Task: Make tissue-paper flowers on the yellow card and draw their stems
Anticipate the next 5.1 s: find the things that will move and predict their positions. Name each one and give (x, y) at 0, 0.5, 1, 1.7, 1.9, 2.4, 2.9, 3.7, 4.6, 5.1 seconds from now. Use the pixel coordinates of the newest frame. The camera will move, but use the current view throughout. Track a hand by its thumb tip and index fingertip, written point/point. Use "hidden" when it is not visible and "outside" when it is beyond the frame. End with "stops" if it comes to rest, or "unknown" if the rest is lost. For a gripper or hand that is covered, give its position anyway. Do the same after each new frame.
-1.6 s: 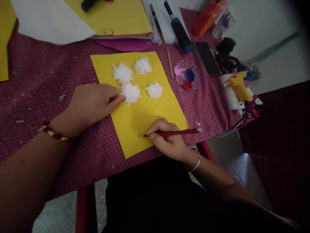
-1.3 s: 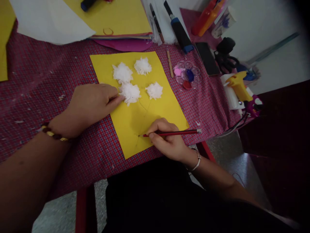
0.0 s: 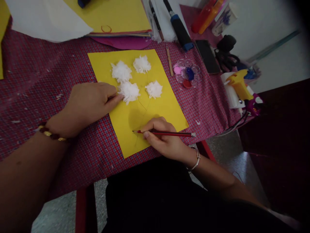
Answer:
red and black striped pencil: (164, 133) (165, 134) (166, 134) (170, 132) (168, 133) (168, 133) (168, 134) (171, 136) (171, 136) (175, 137)
right hand: (144, 133)/(143, 136) (144, 134)/(143, 137) (146, 134)/(146, 139) (150, 133)/(150, 138) (148, 133)/(148, 137) (149, 134)/(149, 139) (149, 135)/(148, 140) (152, 140)/(151, 143) (153, 140)/(151, 142) (156, 137)/(154, 140)

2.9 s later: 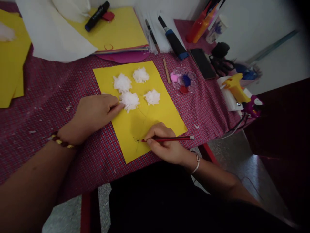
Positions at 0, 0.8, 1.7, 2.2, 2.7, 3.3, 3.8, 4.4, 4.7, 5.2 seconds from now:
red and black striped pencil: (166, 139) (170, 141) (170, 141) (173, 141) (170, 142) (168, 142) (173, 142) (175, 139) (174, 140) (170, 142)
right hand: (149, 141)/(148, 145) (152, 145)/(150, 148) (153, 146)/(151, 147) (155, 142)/(154, 145) (152, 147)/(152, 149) (150, 147)/(149, 149) (155, 144)/(153, 147) (156, 142)/(155, 144) (155, 142)/(154, 145) (153, 145)/(152, 148)

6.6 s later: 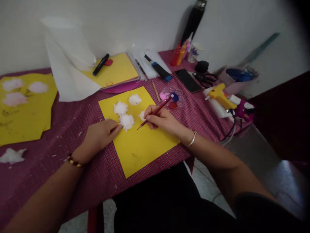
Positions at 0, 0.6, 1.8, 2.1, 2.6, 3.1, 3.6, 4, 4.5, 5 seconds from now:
red and black striped pencil: (155, 112) (157, 123) stops
right hand: (146, 117)/(147, 119) (147, 130)/(148, 132) stops

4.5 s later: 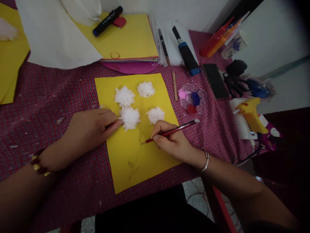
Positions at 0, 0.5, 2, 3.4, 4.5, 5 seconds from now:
red and black striped pencil: (170, 132) (170, 133) (170, 151) (173, 150) (172, 154) (173, 155)
right hand: (154, 137)/(155, 141) (154, 138)/(155, 142) (154, 155)/(154, 157) (156, 153)/(158, 154) (156, 155)/(157, 159) (157, 155)/(158, 159)

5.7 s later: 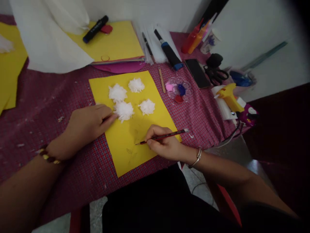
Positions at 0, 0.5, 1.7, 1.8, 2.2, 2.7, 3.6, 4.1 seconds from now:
red and black striped pencil: (162, 137) (168, 102) (153, 111) (154, 111) (154, 110) (157, 108) (157, 112) (156, 112)
right hand: (148, 141)/(149, 143) (154, 108)/(154, 108) (141, 116)/(141, 117) (142, 116)/(141, 117) (143, 114)/(142, 116) (144, 111)/(145, 113) (146, 115)/(148, 117) (144, 115)/(146, 119)

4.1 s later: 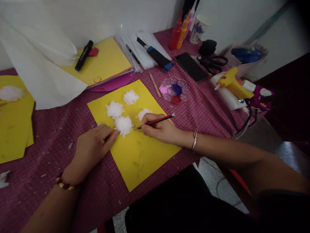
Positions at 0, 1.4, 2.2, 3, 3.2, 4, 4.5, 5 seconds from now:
red and black striped pencil: (155, 122) (158, 116) (155, 124) (150, 129) (152, 123) (152, 127) (157, 122) (155, 124)
right hand: (143, 127)/(146, 130) (144, 125)/(146, 127) (144, 128)/(144, 130) (139, 134)/(137, 135) (140, 129)/(140, 131) (142, 130)/(140, 134) (147, 126)/(146, 130) (145, 127)/(144, 129)

